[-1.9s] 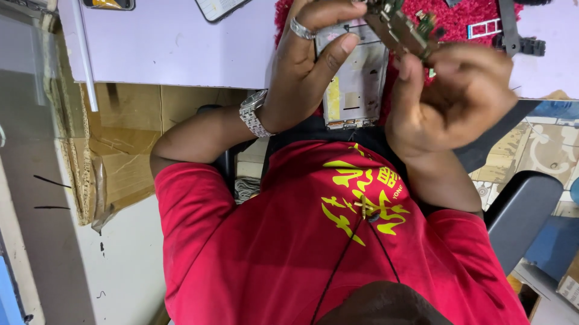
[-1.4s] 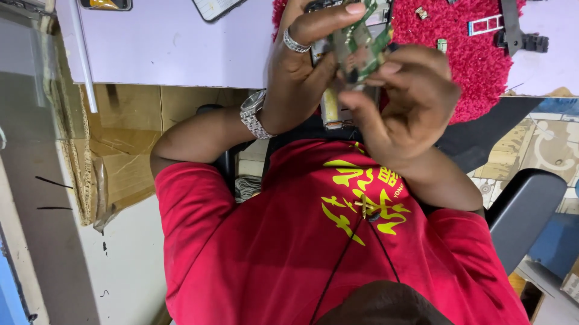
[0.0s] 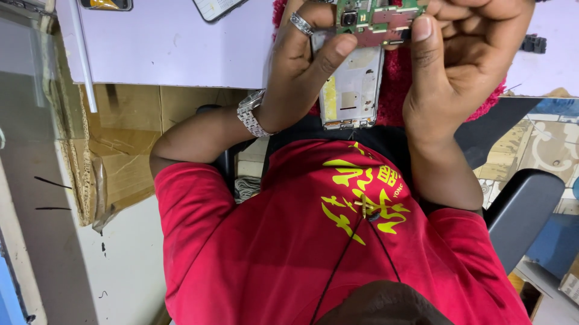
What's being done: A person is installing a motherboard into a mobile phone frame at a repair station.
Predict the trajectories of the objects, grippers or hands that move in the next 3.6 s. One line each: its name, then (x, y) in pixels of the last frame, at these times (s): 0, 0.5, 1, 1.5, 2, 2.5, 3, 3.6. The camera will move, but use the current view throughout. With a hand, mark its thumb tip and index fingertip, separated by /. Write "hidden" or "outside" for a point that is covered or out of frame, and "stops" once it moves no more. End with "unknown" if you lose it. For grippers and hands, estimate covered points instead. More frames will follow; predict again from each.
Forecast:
green phone motherboard: (380, 22) (385, 19) (368, 17) (351, 34) (362, 70) (362, 144) (377, 135) (363, 102)
phone frame with silver interior: (351, 68) (351, 65) (350, 61) (352, 66) (358, 60) (353, 112) (347, 87) (359, 76)
left hand: (346, 38)/(348, 30) (328, 36)/(346, 25) (343, 36)/outside (360, 53)/(347, 20) (358, 70)/(356, 58) (349, 133)/(362, 79) (340, 130)/(372, 110) (355, 98)/(357, 65)
right hand: (429, 16)/(465, 6) (432, 12)/(464, 6) (409, 10)/(442, 8) (397, 19)/(424, 17) (413, 38)/(423, 28) (421, 131)/(421, 116) (404, 107)/(421, 105) (386, 80)/(404, 85)

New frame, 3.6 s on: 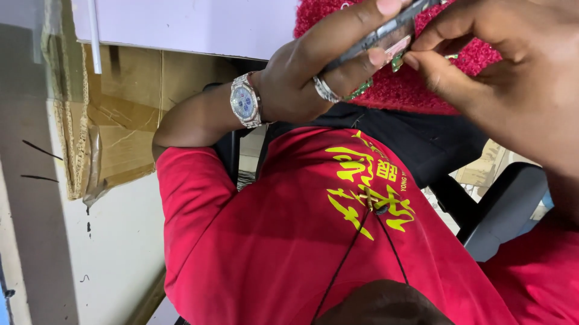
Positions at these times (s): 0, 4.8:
green phone motherboard: (382, 65) outside
phone frame with silver interior: (380, 38) (373, 21)
left hand: (372, 64)/(382, 24) outside

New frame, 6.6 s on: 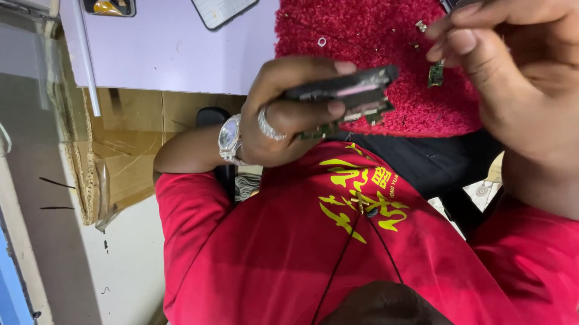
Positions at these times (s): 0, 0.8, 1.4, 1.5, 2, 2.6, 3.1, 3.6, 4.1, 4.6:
green phone motherboard: (348, 119) (353, 103) (364, 126) (364, 128) (372, 146) (377, 156) (368, 136) (364, 139) (368, 142) (351, 82)
phone frame with silver interior: (342, 97) (354, 81) (360, 98) (361, 100) (371, 116) (376, 130) (367, 108) (366, 111) (370, 115) (349, 106)
left hand: (341, 108)/(336, 100) (358, 101)/(345, 94) (357, 119)/(356, 120) (357, 121)/(363, 91) (363, 138)/(381, 93) (363, 149)/(380, 105) (359, 131)/(378, 81) (356, 133)/(360, 116) (358, 139)/(363, 133) (352, 88)/(335, 75)
right hand: (457, 31)/(477, 17) (403, 61)/(425, 51) (404, 75)/(440, 51) (406, 79)/(437, 52) (405, 99)/(423, 79) (411, 104)/(422, 89) (410, 84)/(435, 51) (405, 91)/(410, 71) (412, 96)/(407, 80) (412, 65)/(416, 24)

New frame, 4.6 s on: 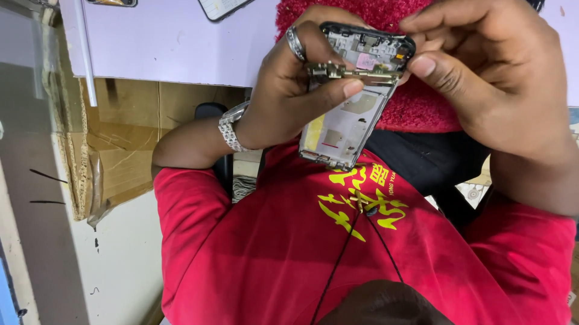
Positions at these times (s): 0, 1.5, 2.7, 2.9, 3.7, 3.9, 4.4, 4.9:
green phone motherboard: (355, 75) hidden (349, 27) (350, 27) (351, 27) (350, 29) (345, 39) (344, 31)
phone frame with silver interior: (353, 97) hidden (350, 62) (350, 64) (351, 66) (349, 68) (345, 62) (341, 62)
small camera module: hidden hidden hidden hidden outside (416, 12) (414, 26) (411, 42)

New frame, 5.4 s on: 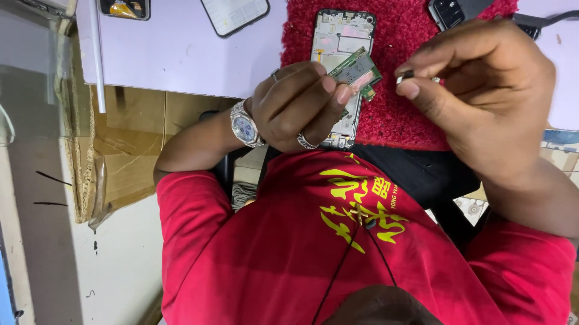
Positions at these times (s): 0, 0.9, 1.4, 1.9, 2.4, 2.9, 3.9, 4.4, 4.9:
green phone motherboard: (353, 76) (353, 75) (352, 80) (358, 94) (361, 100) (362, 107) (359, 103) (356, 106) (357, 87)
small camera module: (404, 78) (381, 75) (377, 82) (373, 93) (374, 99) (374, 107) hidden hidden hidden
left hand: (340, 81)/(341, 90) (339, 92)/(343, 98) (344, 101)/(345, 101) (348, 112)/(342, 112) (341, 107)/(349, 116) (348, 125)/(349, 123) (338, 120)/(346, 118) (347, 123)/(338, 120) (342, 105)/(331, 111)
right hand: (399, 80)/(428, 59) (382, 76)/(398, 63) (376, 87)/(394, 73) (375, 91)/(407, 74) (379, 93)/(406, 73) (378, 102)/(407, 82) (384, 93)/(384, 93) (381, 100)/(387, 100) (385, 79)/(391, 93)

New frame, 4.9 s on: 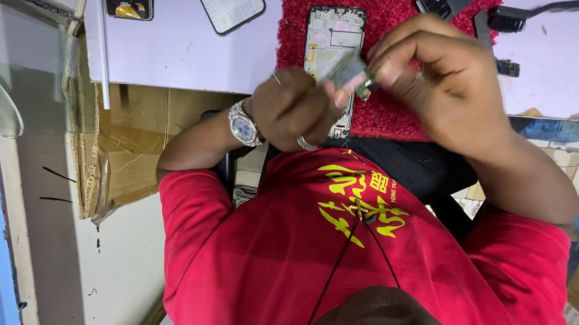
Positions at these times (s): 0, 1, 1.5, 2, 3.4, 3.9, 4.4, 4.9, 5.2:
green phone motherboard: (349, 75) (355, 17) hidden hidden (324, 42) (323, 36) stops
phone frame with silver interior: (331, 73) (331, 73) (325, 71) (318, 69) stops
left hand: (336, 94)/(325, 100) (336, 35)/(298, 4) unknown
right hand: (375, 66)/(382, 79) (389, 11)/(404, 18) (413, 9)/(412, 30) unknown

